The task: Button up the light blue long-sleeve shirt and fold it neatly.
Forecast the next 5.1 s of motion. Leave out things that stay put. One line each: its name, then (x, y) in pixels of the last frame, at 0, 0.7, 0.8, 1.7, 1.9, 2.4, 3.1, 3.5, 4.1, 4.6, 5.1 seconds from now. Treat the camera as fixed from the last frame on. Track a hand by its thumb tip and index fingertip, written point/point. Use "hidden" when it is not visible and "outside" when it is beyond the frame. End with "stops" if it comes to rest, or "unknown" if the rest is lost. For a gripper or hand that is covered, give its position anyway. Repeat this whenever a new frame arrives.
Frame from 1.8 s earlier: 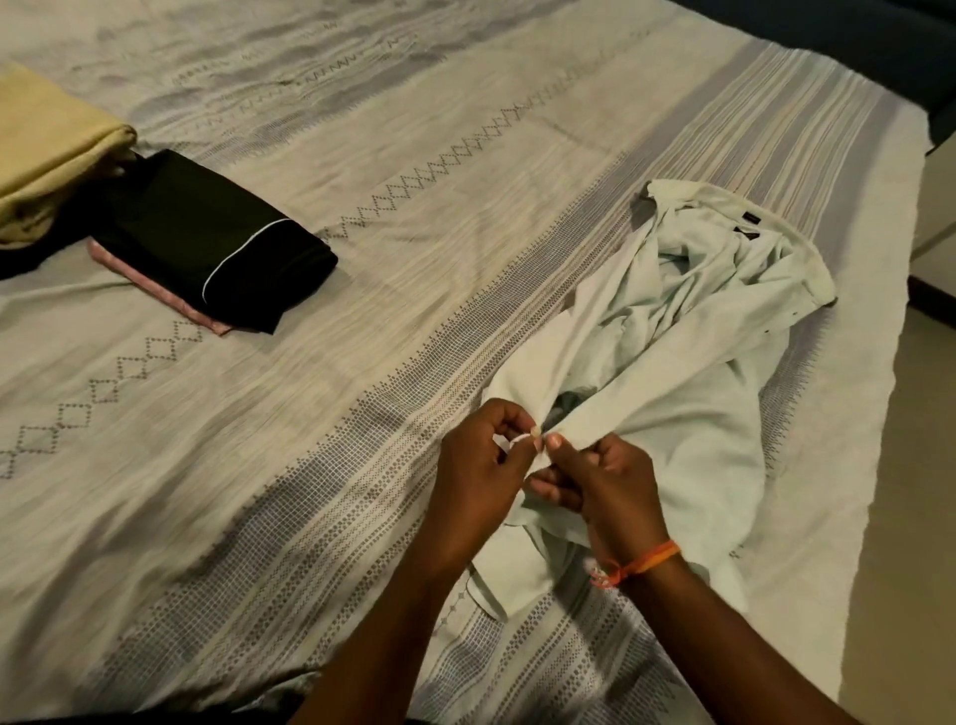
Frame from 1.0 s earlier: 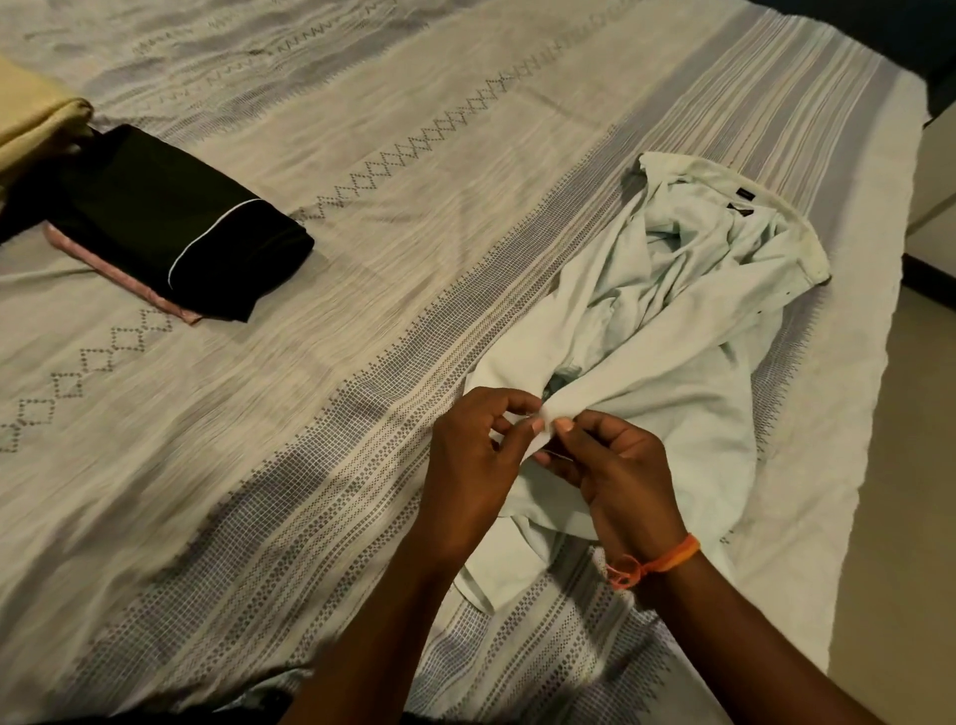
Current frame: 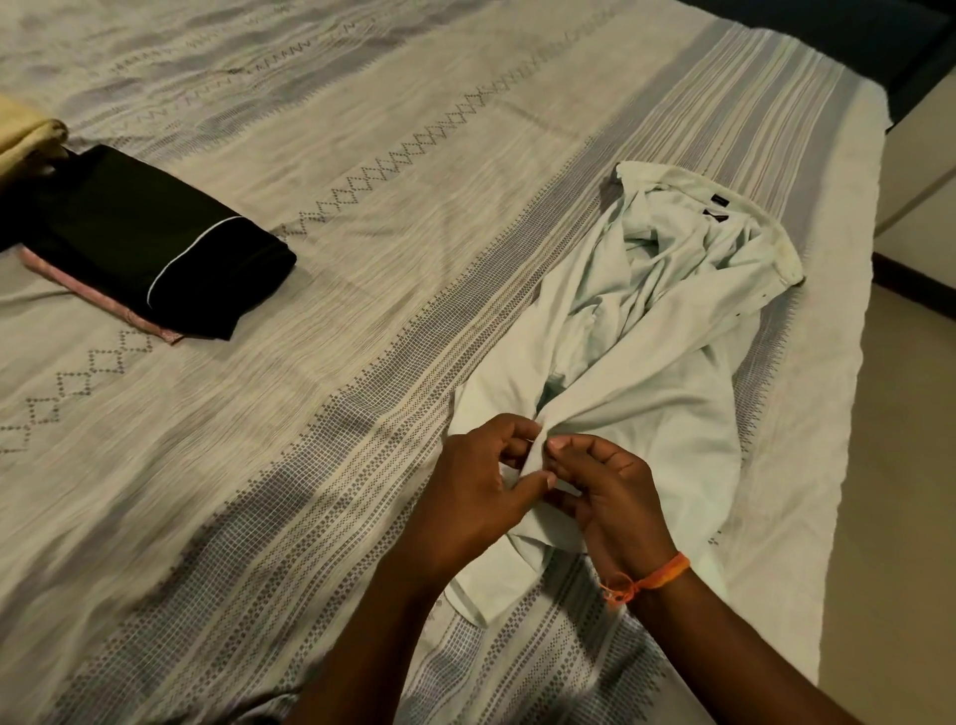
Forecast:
left hand: (545, 466)/(544, 434) (528, 449)/(535, 453) (513, 455)/(533, 456) (518, 485)/(502, 511) (521, 446)/(514, 466) (500, 421)/(504, 436) (493, 434)/(509, 443) (494, 433)/(506, 439) (506, 442)/(511, 446) (506, 442)/(514, 459) (506, 451)/(506, 469)
right hand: (549, 448)/(543, 446) (535, 451)/(536, 450) (531, 461)/(533, 469) (535, 492)/(554, 523) (553, 488)/(558, 511) (608, 425)/(615, 436) (519, 442)/(525, 454) (513, 450)/(511, 449) (510, 462)/(499, 459) (520, 450)/(514, 451) (560, 444)/(550, 445)

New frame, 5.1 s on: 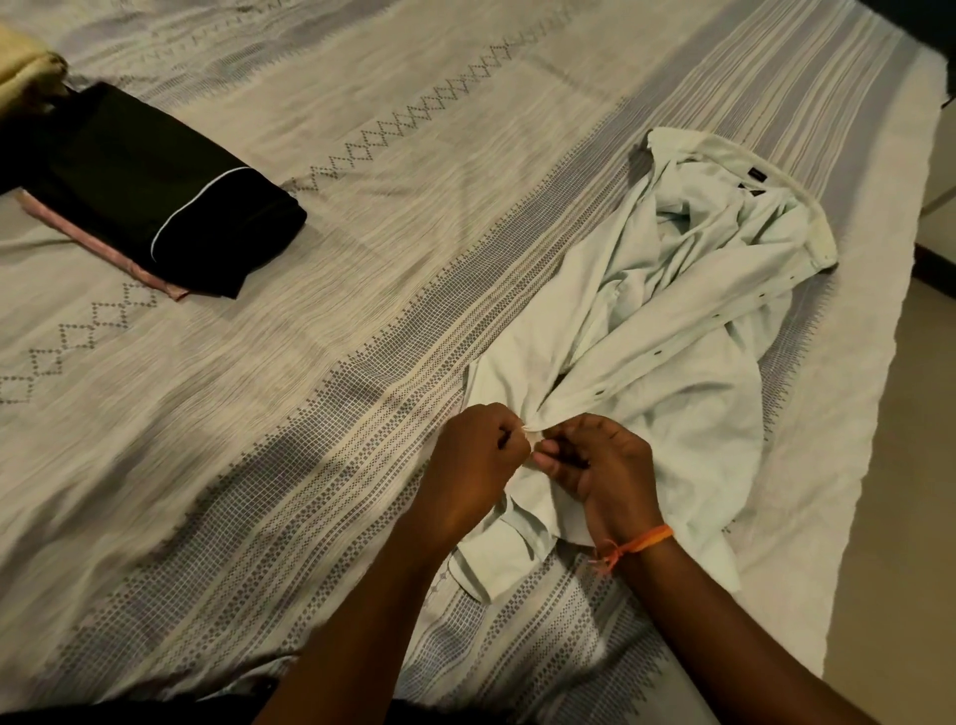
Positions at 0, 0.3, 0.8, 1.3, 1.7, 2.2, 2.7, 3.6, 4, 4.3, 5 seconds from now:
light blue long-sleeve shirt: (648, 356) (653, 343) (649, 341) (644, 330) (647, 335) (642, 345) (641, 351) (648, 348) (649, 343) (645, 345) (623, 321)
left hand: (519, 427)/(518, 445) (541, 423)/(538, 399) (497, 350)/(508, 363) (508, 337)/(520, 337) (516, 340)/(523, 348) (562, 378)/(565, 393) (563, 389)/(566, 404) (580, 386)/(581, 407) (571, 383)/(575, 395) (569, 386)/(576, 405) (517, 333)/(500, 326)
right hand: (575, 424)/(565, 423) (608, 372)/(613, 379) (598, 394)/(589, 402) (600, 364)/(601, 359) (601, 368)/(594, 385) (583, 384)/(584, 403) (579, 396)/(576, 407) (584, 399)/(580, 412) (581, 398)/(579, 403) (586, 406)/(579, 407) (608, 337)/(631, 356)

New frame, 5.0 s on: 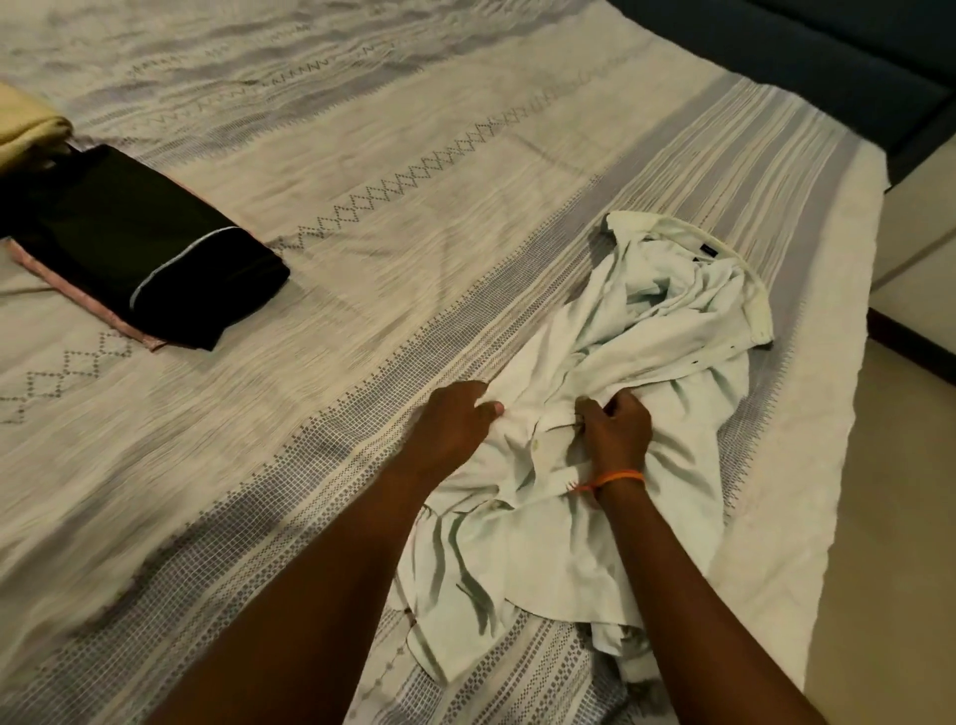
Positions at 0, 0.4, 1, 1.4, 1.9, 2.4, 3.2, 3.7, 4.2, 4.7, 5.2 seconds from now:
light blue long-sleeve shirt: (590, 386) (430, 431) (366, 456) (344, 469) (334, 480) (346, 473) (357, 468) (354, 466) (357, 466) (359, 464) (337, 465)
left hand: (487, 394)/(472, 385) (184, 499)/(185, 517) (177, 526)/(171, 536) (153, 538)/(143, 562) (120, 561)/(154, 529) (147, 549)/(147, 526) (135, 507)/(162, 489) (170, 518)/(167, 511) (174, 513)/(164, 515) (190, 507)/(186, 513) (103, 497)/(98, 497)
right hand: (576, 400)/(598, 420) (298, 444)/(308, 457) (240, 501)/(248, 475) (218, 530)/(237, 515) (217, 517)/(208, 507) (244, 522)/(237, 513) (242, 538)/(249, 532) (238, 538)/(248, 533) (241, 538)/(246, 533) (240, 538)/(246, 532) (239, 462)/(236, 462)

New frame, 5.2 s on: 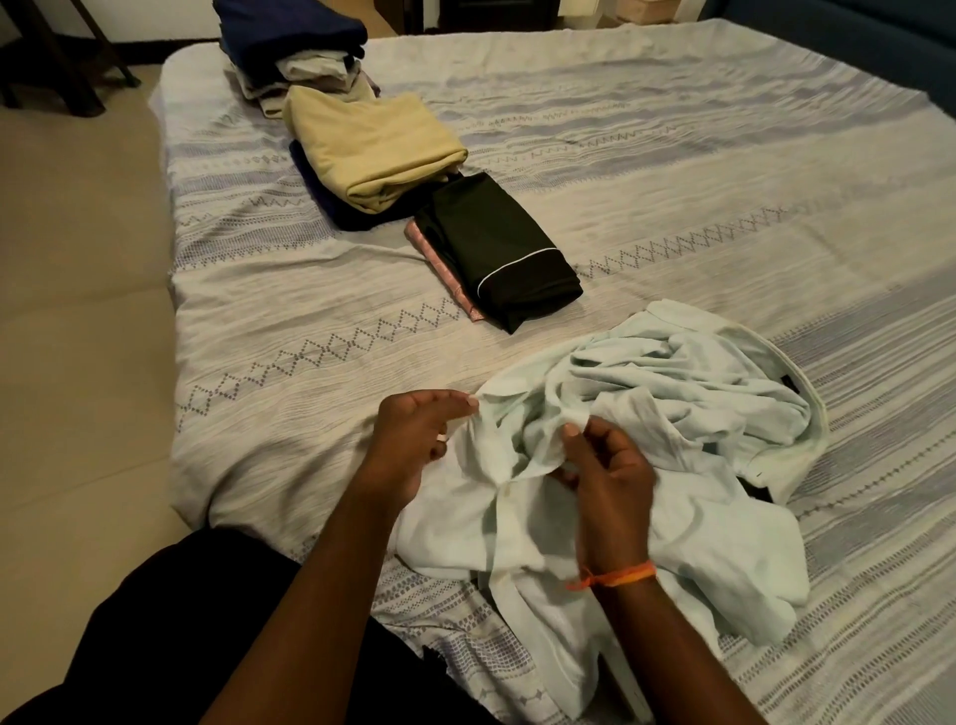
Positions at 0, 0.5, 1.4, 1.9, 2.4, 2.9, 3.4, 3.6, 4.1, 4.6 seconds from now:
light blue long-sleeve shirt: (650, 456) (627, 467) (618, 475) (628, 472) (616, 467) (605, 486) (620, 471) (614, 470) (588, 468) (570, 470)
left hand: (476, 410)/(474, 408) (521, 474)/(526, 476) (516, 478)/(523, 479) (527, 479)/(530, 478) (517, 476)/(521, 492) (558, 442)/(546, 454) (529, 375)/(534, 385) (533, 373)/(551, 382) (517, 392)/(525, 388) (484, 462)/(480, 448)
right hand: (571, 423)/(572, 422) (544, 471)/(543, 474) (532, 497)/(530, 489) (532, 482)/(538, 487) (539, 486)/(534, 489) (610, 422)/(608, 441) (661, 404)/(663, 420) (625, 424)/(638, 448) (562, 381)/(573, 395) (534, 438)/(541, 448)

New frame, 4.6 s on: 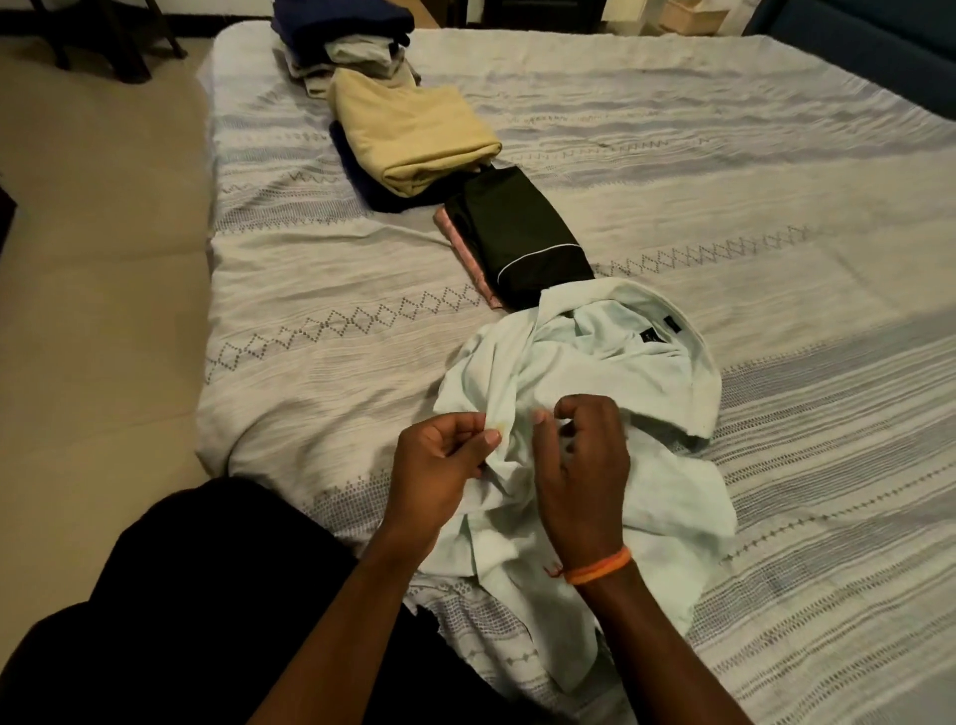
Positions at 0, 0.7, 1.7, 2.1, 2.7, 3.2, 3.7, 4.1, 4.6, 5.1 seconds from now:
light blue long-sleeve shirt: (575, 448) (576, 445) (568, 443) (568, 438) (565, 437) (568, 430) (558, 443) (563, 438) (553, 441) (562, 446)
left hand: (493, 434)/(491, 421) (487, 440)/(491, 466) (496, 443)/(499, 450) (489, 448)/(498, 443) (492, 447)/(502, 453) (496, 446)/(497, 452) (489, 388)/(501, 383) (483, 377)/(490, 376) (501, 366)/(508, 378) (544, 433)/(548, 439)
right hand: (544, 415)/(549, 425) (515, 447)/(518, 472) (522, 463)/(509, 457) (503, 462)/(503, 457) (505, 456)/(505, 457) (538, 453)/(539, 449) (573, 395)/(576, 423) (586, 397)/(591, 424) (562, 390)/(567, 420) (563, 440)/(567, 457)

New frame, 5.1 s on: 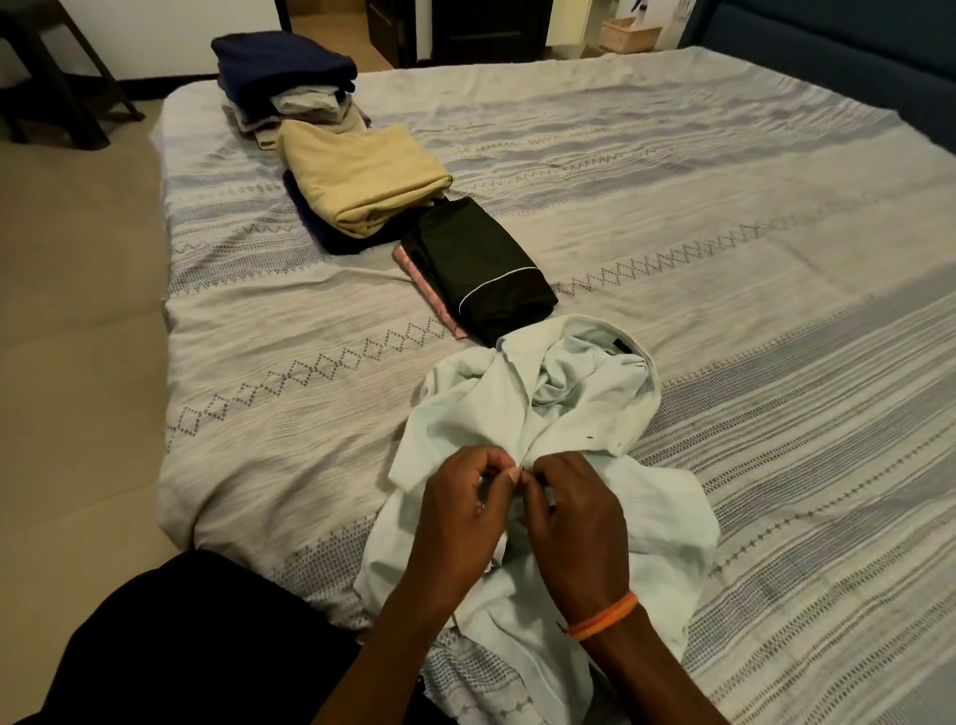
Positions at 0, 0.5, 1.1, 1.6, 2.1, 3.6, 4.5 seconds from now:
left hand: (511, 467)/(516, 472) (509, 470)/(519, 475) (501, 468)/(509, 457) (511, 452)/(522, 472) (516, 460)/(518, 474) (556, 425)/(558, 432) (536, 417)/(549, 442)
right hand: (531, 471)/(537, 489) (528, 480)/(527, 491) (520, 473)/(519, 480) (523, 463)/(525, 469) (560, 446)/(560, 458) (571, 411)/(570, 415) (554, 437)/(546, 439)

